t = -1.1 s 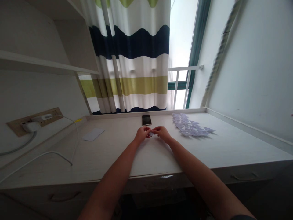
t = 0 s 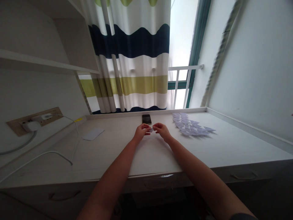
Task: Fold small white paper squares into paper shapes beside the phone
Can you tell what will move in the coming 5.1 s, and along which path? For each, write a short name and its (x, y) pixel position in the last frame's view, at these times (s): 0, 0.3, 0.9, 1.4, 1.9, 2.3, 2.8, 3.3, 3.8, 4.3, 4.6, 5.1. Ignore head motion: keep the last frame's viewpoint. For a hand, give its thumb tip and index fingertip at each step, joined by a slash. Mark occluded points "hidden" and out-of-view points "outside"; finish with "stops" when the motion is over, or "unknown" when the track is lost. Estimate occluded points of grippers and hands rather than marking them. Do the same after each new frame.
left hand: (152, 128)/(149, 127) (152, 128)/(149, 128) (150, 126)/(149, 127) (146, 123)/(145, 124) (151, 125)/(147, 126) (151, 125)/(147, 125) (152, 128)/(151, 127) (152, 128)/(150, 126) (152, 129)/(150, 127) (151, 127)/(150, 127) (149, 126)/(149, 127) (149, 125)/(148, 124)

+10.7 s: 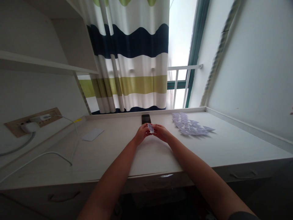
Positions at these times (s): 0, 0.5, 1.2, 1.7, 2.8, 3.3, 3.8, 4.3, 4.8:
small white folded paper boat: (151, 128) (152, 128) (159, 115) (172, 105) (177, 111) stops
left hand: (150, 129)/(153, 126) (151, 125)/(152, 126) (158, 112)/(156, 114) (169, 102)/(169, 104) (174, 110)/(173, 112) (174, 112)/(173, 113) (175, 112)/(174, 114) stops
right hand: (153, 126)/(153, 128) (154, 125)/(153, 126) (160, 113)/(161, 114) (174, 103)/(175, 104) (180, 110)/(179, 111) stops

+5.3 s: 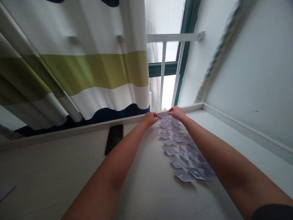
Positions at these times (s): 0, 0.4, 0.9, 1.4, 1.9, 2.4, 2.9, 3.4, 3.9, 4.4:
white paper square: (5, 191) (5, 191) (5, 191) (30, 186) (10, 191) (26, 174) (101, 160) (110, 164) (111, 172) (111, 173)
left hand: (157, 118)/(158, 119) (134, 118)/(137, 117) (10, 191)/(25, 181) outside outside outside (52, 205)/(71, 181) (79, 208)/(88, 187) (74, 218)/(86, 201) (91, 218)/(96, 188)
right hand: (168, 113)/(168, 114) (146, 116)/(145, 116) (16, 190)/(23, 189) (11, 207)/(9, 209) (19, 205)/(13, 206) outside (71, 204)/(93, 188) (100, 205)/(107, 187) (103, 202)/(103, 197) (94, 211)/(104, 196)

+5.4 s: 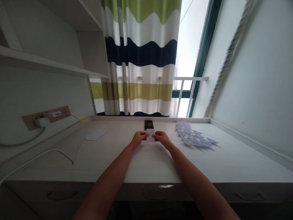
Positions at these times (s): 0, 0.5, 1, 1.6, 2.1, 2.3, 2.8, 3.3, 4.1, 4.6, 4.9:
right hand: (151, 135)/(153, 135) (151, 135)/(153, 136) (152, 134)/(153, 135) (151, 136)/(152, 136) (151, 137)/(152, 137) (153, 134)/(154, 133) (154, 132)/(155, 132) (155, 131)/(156, 131) (154, 135)/(154, 133) (154, 134)/(152, 135) (152, 136)/(152, 133)

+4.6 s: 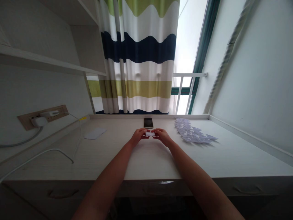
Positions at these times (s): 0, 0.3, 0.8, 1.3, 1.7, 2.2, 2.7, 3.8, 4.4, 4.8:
left hand: (148, 130)/(150, 131) (151, 135)/(150, 130) (151, 135)/(150, 130) (151, 134)/(150, 131) (152, 136)/(150, 131) (152, 136)/(150, 132) (152, 135)/(150, 131) stops

